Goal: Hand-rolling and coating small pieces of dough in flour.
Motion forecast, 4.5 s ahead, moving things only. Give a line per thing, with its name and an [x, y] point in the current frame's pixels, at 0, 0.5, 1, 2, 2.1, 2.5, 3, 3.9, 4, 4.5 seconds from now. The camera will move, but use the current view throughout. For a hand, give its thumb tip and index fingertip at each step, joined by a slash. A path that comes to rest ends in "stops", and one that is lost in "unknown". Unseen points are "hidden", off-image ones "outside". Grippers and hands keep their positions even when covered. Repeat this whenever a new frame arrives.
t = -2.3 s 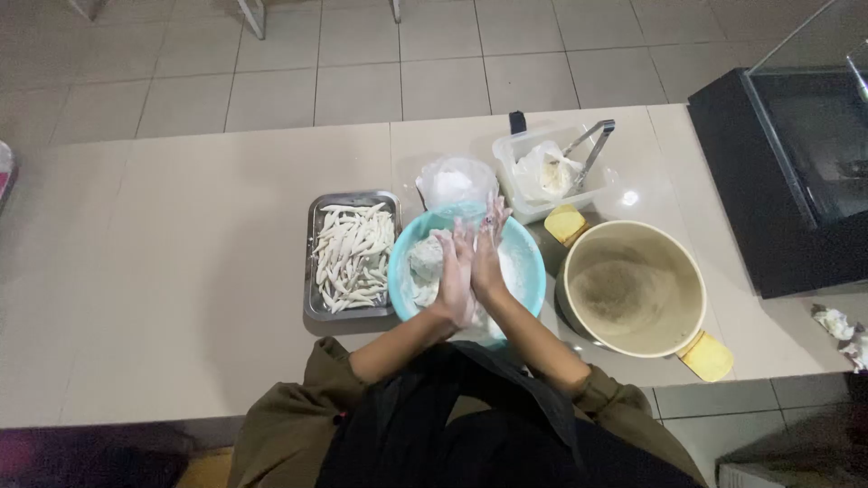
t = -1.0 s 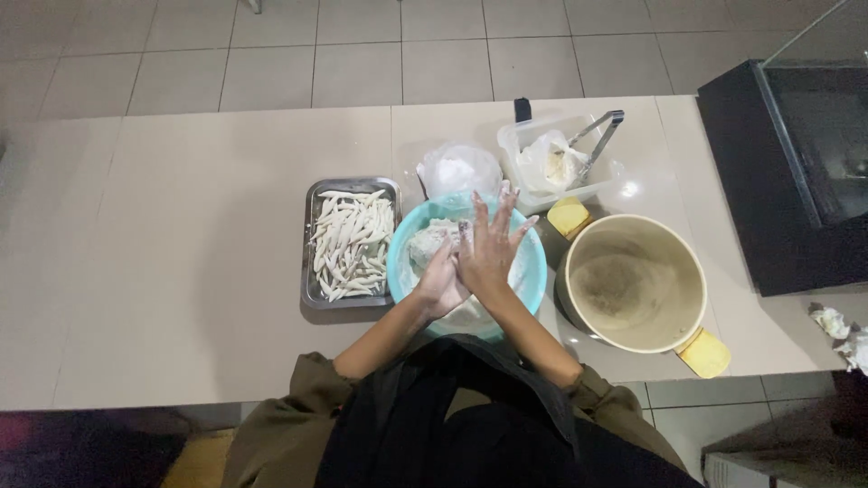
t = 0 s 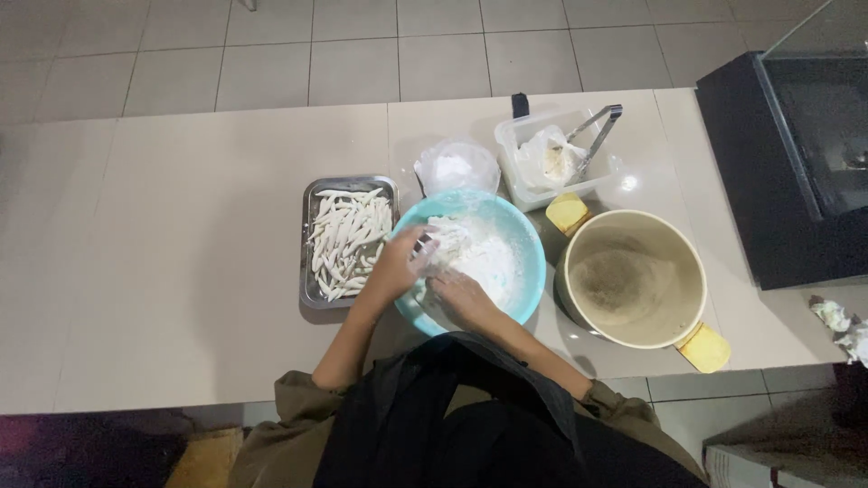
left hand: [435, 245]/[432, 229] [445, 260]/[443, 245] [456, 268]/[459, 257] [444, 266]/[444, 262] [455, 263]/[449, 255] [443, 223]/[465, 215] [432, 225]/[452, 214] [434, 225]/[455, 205] [439, 225]/[456, 205] [421, 221]/[453, 230]
right hand: [432, 300]/[429, 287] [438, 297]/[430, 293] [460, 271]/[460, 265] [483, 255]/[484, 246] [479, 256]/[474, 245] [476, 243]/[474, 228] [484, 218]/[492, 192] [477, 209]/[484, 178] [472, 221]/[477, 186] [479, 244]/[497, 219]

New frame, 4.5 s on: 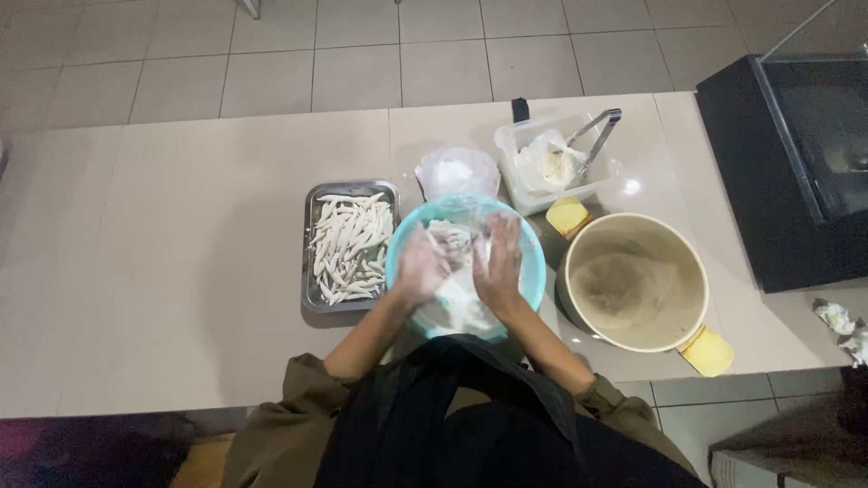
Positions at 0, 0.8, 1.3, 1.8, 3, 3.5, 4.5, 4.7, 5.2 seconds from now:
left hand: [420, 222]/[452, 231] [415, 230]/[413, 214] [449, 256]/[450, 243] [451, 261]/[458, 253] [448, 224]/[479, 217] [434, 231]/[451, 208] [438, 225]/[475, 216] [452, 231]/[496, 240] [383, 222]/[369, 207]
right hand: [477, 244]/[494, 220] [427, 306]/[414, 291] [449, 271]/[452, 252] [461, 269]/[461, 258] [480, 234]/[473, 225] [482, 225]/[448, 225] [450, 250]/[454, 213] [470, 223]/[501, 189] [442, 303]/[426, 285]

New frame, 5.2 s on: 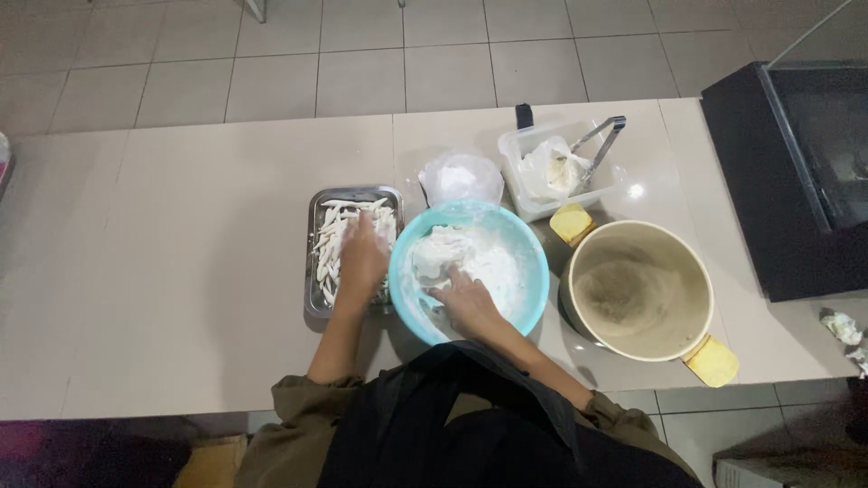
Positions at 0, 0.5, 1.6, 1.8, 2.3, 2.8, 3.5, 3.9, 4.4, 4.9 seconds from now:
left hand: [385, 227]/[371, 212] [438, 243]/[437, 231] [461, 274]/[469, 267] [448, 273]/[449, 263] [467, 228]/[485, 218] [451, 235]/[467, 209] [414, 216]/[428, 200] [422, 228]/[445, 202] [391, 216]/[411, 221] [407, 226]/[395, 207]
right hand: [443, 309]/[428, 291] [442, 303]/[444, 294] [465, 278]/[464, 274] [480, 265]/[480, 258] [495, 229]/[494, 214] [509, 219]/[488, 212] [465, 250]/[471, 208] [449, 261]/[455, 216] [457, 276]/[459, 253] [452, 310]/[432, 295]

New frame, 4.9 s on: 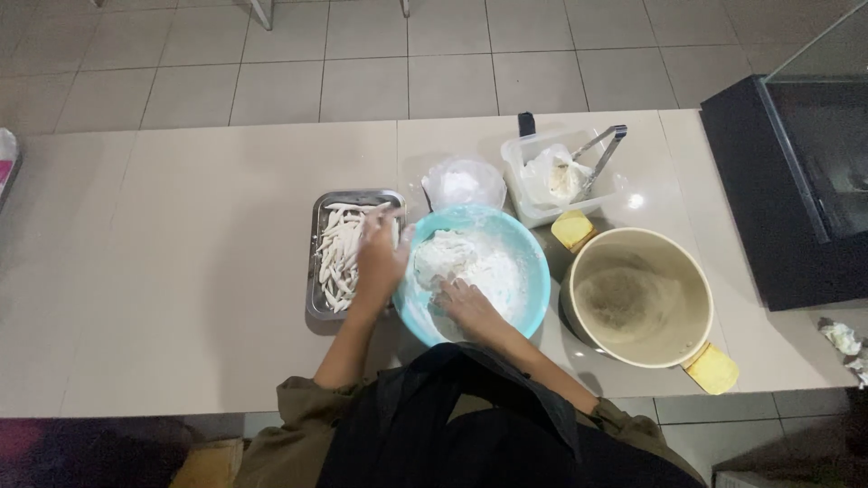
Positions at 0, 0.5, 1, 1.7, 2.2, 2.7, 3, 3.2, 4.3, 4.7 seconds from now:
left hand: [411, 230]/[400, 211] [459, 270]/[457, 256] [468, 275]/[475, 272] [442, 276]/[450, 264] [448, 228]/[463, 222] [418, 222]/[444, 201] [414, 224]/[436, 206] [431, 236]/[452, 215] [372, 225]/[353, 206] [415, 234]/[416, 222]
right hand: [454, 315]/[435, 299] [472, 274]/[470, 265] [471, 283]/[468, 273] [491, 267]/[491, 262] [467, 281]/[478, 230] [463, 256]/[481, 217] [482, 235]/[458, 218] [475, 230]/[439, 225] [450, 312]/[437, 293] [458, 318]/[457, 305]

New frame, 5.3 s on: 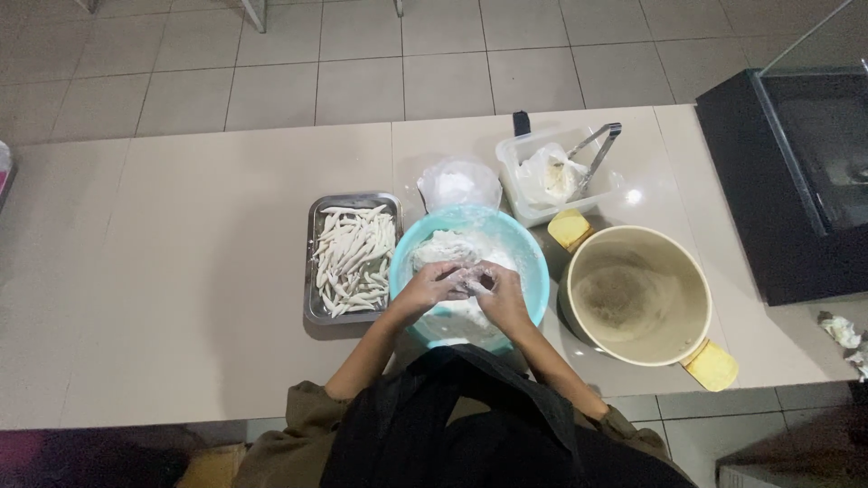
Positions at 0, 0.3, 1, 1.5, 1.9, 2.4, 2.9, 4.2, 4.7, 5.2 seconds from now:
left hand: [463, 273]/[475, 269] [458, 274]/[468, 270] [447, 244]/[467, 241] [450, 228]/[475, 221] [428, 230]/[448, 210] [418, 220]/[440, 206] [438, 224]/[495, 230] [467, 275]/[469, 261] [465, 266]/[473, 261] [462, 275]/[461, 266]
right hand: [471, 286]/[467, 270] [466, 285]/[465, 278] [484, 273]/[475, 257] [475, 239]/[490, 213] [483, 223]/[448, 216] [466, 230]/[485, 198] [512, 206]/[524, 174] [474, 275]/[475, 269] [473, 278]/[471, 268] [498, 263]/[499, 252]

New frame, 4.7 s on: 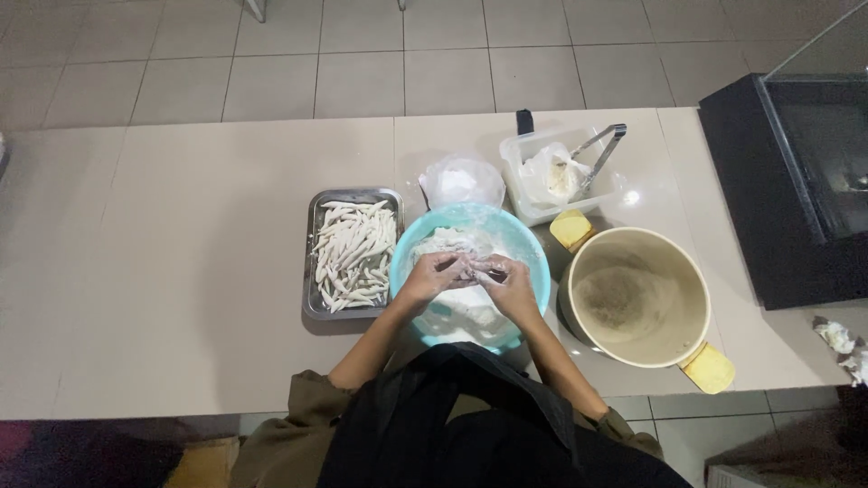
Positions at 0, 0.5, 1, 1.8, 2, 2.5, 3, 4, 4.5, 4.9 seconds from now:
left hand: [466, 263]/[474, 259] [463, 272]/[461, 263] [459, 221]/[481, 214] [426, 221]/[452, 206] [438, 230]/[465, 214] [438, 224]/[473, 210] [433, 228]/[475, 236] [455, 254]/[456, 244] [465, 274]/[469, 264] [460, 274]/[458, 268]
right hand: [474, 275]/[473, 265] [500, 261]/[501, 250] [483, 259]/[484, 233] [483, 244]/[460, 220] [474, 222]/[462, 207] [466, 226]/[491, 189] [477, 230]/[498, 203] [456, 313]/[450, 301] [468, 277]/[468, 273] [464, 279]/[467, 274]

